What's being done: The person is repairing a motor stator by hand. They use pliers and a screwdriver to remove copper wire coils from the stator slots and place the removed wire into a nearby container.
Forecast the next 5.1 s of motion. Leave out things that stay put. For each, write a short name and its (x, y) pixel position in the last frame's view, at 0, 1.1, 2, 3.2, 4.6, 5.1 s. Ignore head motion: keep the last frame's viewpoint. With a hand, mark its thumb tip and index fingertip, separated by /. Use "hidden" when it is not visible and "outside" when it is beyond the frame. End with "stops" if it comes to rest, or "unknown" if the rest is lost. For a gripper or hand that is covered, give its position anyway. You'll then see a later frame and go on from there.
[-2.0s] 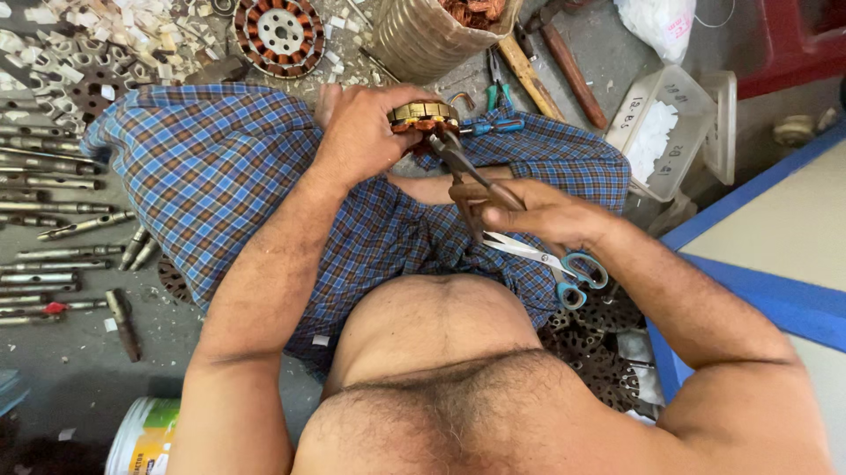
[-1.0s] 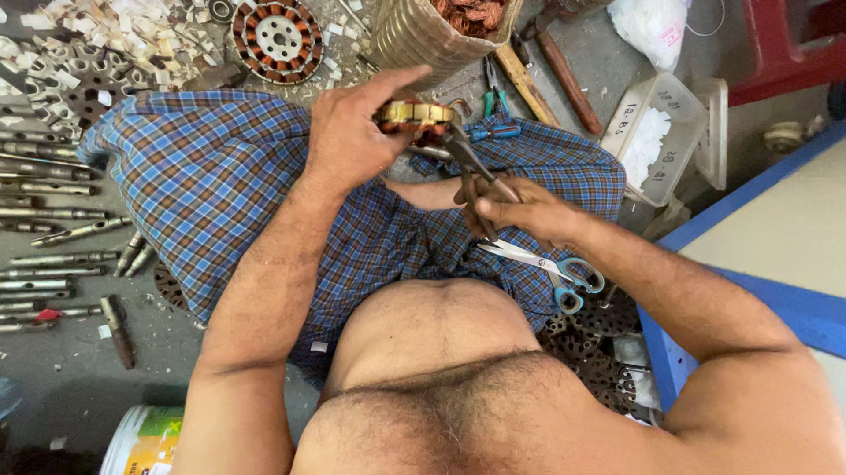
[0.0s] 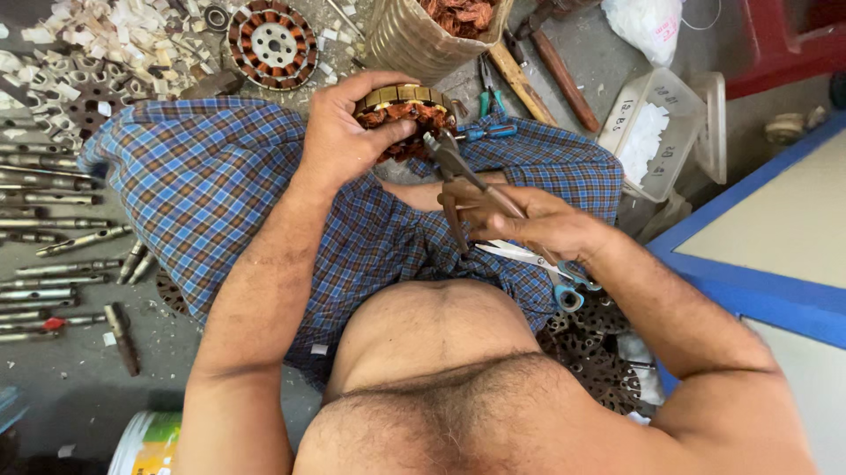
copper-wound motor stator: (404, 113) (410, 124) (412, 126) (420, 142) (412, 131) (379, 96)
rusty metal snips: (465, 182) (465, 167) (462, 191) (463, 190) (457, 182) (474, 264)
left hand: (416, 127)/(412, 84) (420, 137)/(418, 97) (416, 142)/(424, 105) (422, 152)/(432, 129) (417, 146)/(417, 115) (360, 78)/(355, 61)
right hand: (495, 225)/(464, 196) (453, 209)/(479, 213) (496, 228)/(465, 207) (481, 211)/(458, 208) (462, 202)/(447, 204) (495, 271)/(496, 247)

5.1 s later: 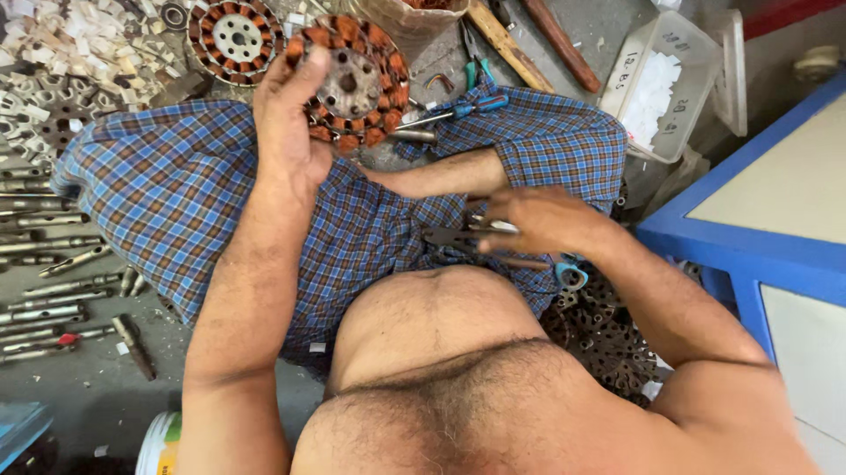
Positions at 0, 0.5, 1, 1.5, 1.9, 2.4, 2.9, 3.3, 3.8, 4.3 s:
copper-wound motor stator: (346, 82) (296, 47) (266, 19) (256, 21) (266, 35) (288, 40) (330, 52) (328, 48) (291, 43) (323, 60)
green-handled needle-nose pliers: (473, 61) (469, 59) (470, 82) (439, 168) (401, 225) (410, 131) (394, 162) (403, 159) (418, 159) (403, 32)
left hand: (319, 65)/(318, 46) (219, 45)/(265, 5) (241, 53)/(275, 26) (210, 48)/(266, 21) (213, 52)/(264, 19) (250, 50)/(264, 29) (297, 66)/(307, 45) (309, 76)/(296, 34) (280, 77)/(275, 33) (278, 82)/(270, 19)
right hand: (492, 253)/(493, 227) (464, 85)/(500, 55) (478, 93)/(483, 72) (457, 162)/(453, 164) (408, 237)/(414, 247) (417, 150)/(432, 152) (423, 146)/(431, 189) (444, 138)/(443, 191) (434, 170)/(422, 179) (371, 101)/(394, 70)

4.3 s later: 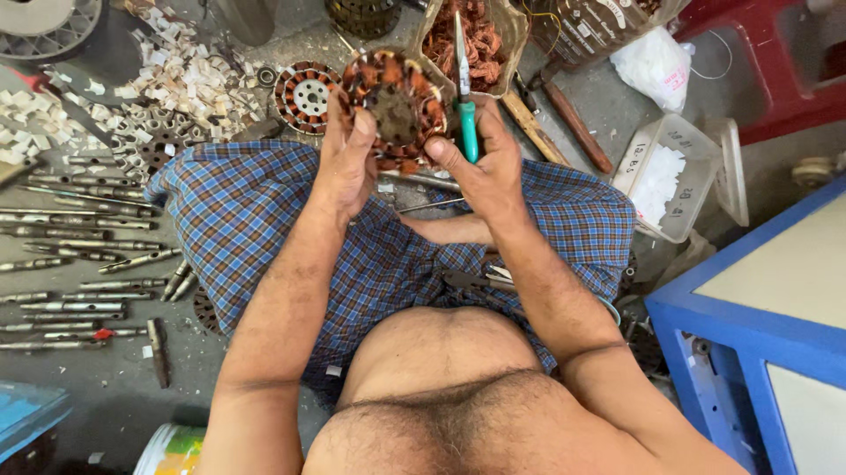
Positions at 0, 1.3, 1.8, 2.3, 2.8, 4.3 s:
copper-wound motor stator: (393, 108) (345, 107) (346, 107) (343, 107) (349, 110) (355, 103)
green-handled needle-nose pliers: (465, 95) (439, 169) (444, 164) (442, 165) (444, 168) (534, 81)
left hand: (361, 119)/(353, 72) (350, 125)/(301, 51) (334, 109)/(303, 52) (327, 114)/(301, 57) (362, 127)/(299, 59) (333, 106)/(373, 78)
right hand: (427, 144)/(449, 123) (433, 200)/(449, 179) (435, 191)/(451, 171) (438, 191)/(450, 166) (440, 197)/(454, 185) (554, 108)/(556, 90)

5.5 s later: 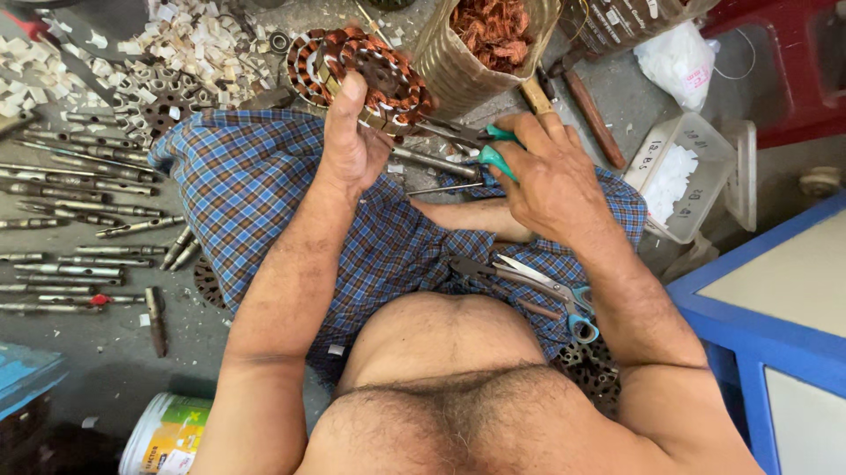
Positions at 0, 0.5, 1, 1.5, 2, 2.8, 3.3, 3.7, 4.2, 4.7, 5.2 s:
copper-wound motor stator: (374, 80) (374, 77) (372, 76) (387, 80) (373, 77) (380, 84) (374, 79) (376, 79) (388, 82) (385, 80) (396, 84)
green-handled needle-nose pliers: (481, 141) (466, 158) (464, 158) (486, 134) (535, 32) (486, 136) (466, 144) (482, 147) (464, 145) (584, 63) (577, 51)
copper wire coil piece: hidden (421, 102) (421, 108) (478, 82) (496, 20) hidden hidden hidden hidden hidden hidden
copper wire coil piece: hidden hidden hidden hidden hidden hidden hidden (418, 105) (432, 115) (571, 1) hidden
left hand: (350, 79)/(402, 58) (368, 92)/(378, 45) (384, 104)/(369, 48) (365, 95)/(399, 56) (337, 59)/(382, 42) (324, 64)/(362, 17) (334, 72)/(346, 18) (331, 64)/(349, 16) (358, 82)/(356, 19) (334, 62)/(366, 32) (388, 99)/(417, 61)
right hand: (497, 171)/(497, 149) (458, 189)/(458, 184) (455, 182)/(472, 176) (492, 147)/(478, 176) (539, 44)/(557, 44) (515, 158)/(506, 135) (472, 175)/(482, 155) (488, 174)/(490, 152) (454, 170)/(475, 162) (562, 85)/(561, 79) (594, 84)/(599, 64)

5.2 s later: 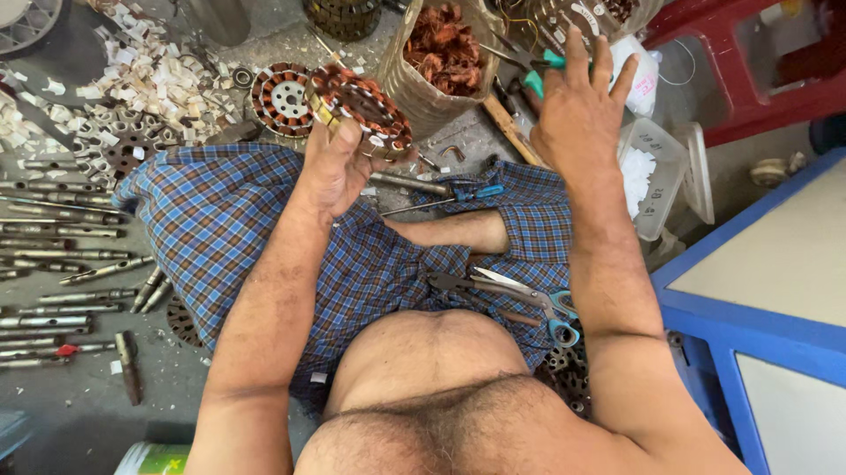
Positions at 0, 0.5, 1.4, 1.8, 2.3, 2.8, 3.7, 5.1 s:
copper-wound motor stator: (360, 111) (361, 107) (356, 105) (359, 104) (353, 103) (357, 105) (355, 101) (343, 105)
green-handled needle-nose pliers: (531, 69) (464, 154) (451, 166) (454, 165) (443, 174) (444, 173) (532, 117) (433, 173)
copper wire coil piece: hidden hidden hidden hidden (396, 130) (402, 130) (529, 55) hidden
left hand: (351, 127)/(379, 87) (325, 114)/(372, 89) (332, 104)/(368, 82) (358, 123)/(359, 84) (350, 116)/(346, 77) (354, 115)/(362, 86) (304, 105)/(376, 83) (304, 90)/(367, 81)
right hand: (549, 98)/(552, 80) (497, 177)/(481, 153) (463, 198)/(464, 174) (469, 194)/(471, 176) (439, 204)/(429, 194) (443, 201)/(449, 190) (526, 134)/(508, 150) (435, 198)/(452, 196)

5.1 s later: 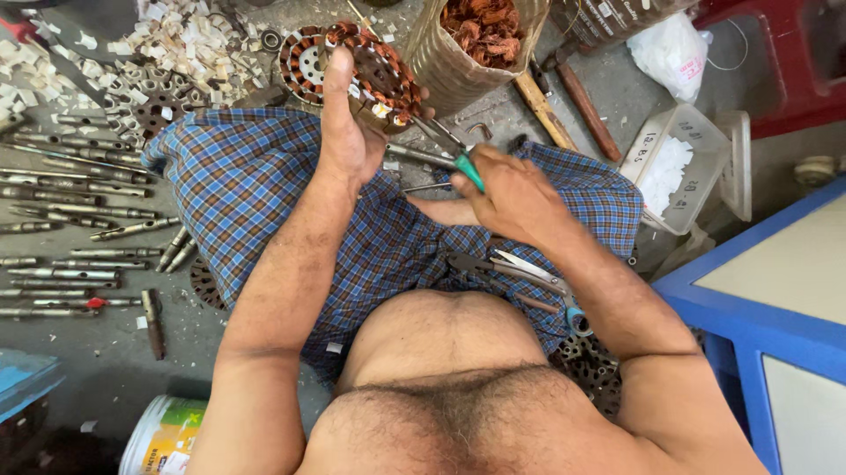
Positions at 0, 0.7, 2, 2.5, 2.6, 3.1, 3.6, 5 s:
copper-wound motor stator: (373, 79) (371, 80) (379, 84) (362, 75) (369, 78) (352, 77) (363, 85) (362, 79)
green-handled needle-nose pliers: (459, 156) (449, 156) (581, 26) (556, 31) (550, 32) (524, 38) (462, 139) (574, 58)
copper wire coil piece: hidden hidden hidden hidden hidden hidden (396, 120) outside
left hand: (334, 60)/(398, 55) (324, 69)/(390, 54) (307, 50)/(366, 26) (283, 54)/(370, 40) (284, 48)/(373, 36) (268, 58)/(370, 49) (290, 60)/(374, 39) (281, 58)/(379, 42)
right hand: (460, 182)/(477, 181) (442, 183)/(447, 178) (561, 59)/(565, 35) (484, 13)/outside (479, 16)/outside (534, 69)/(529, 51) (488, 158)/(475, 136) (558, 74)/(561, 70)

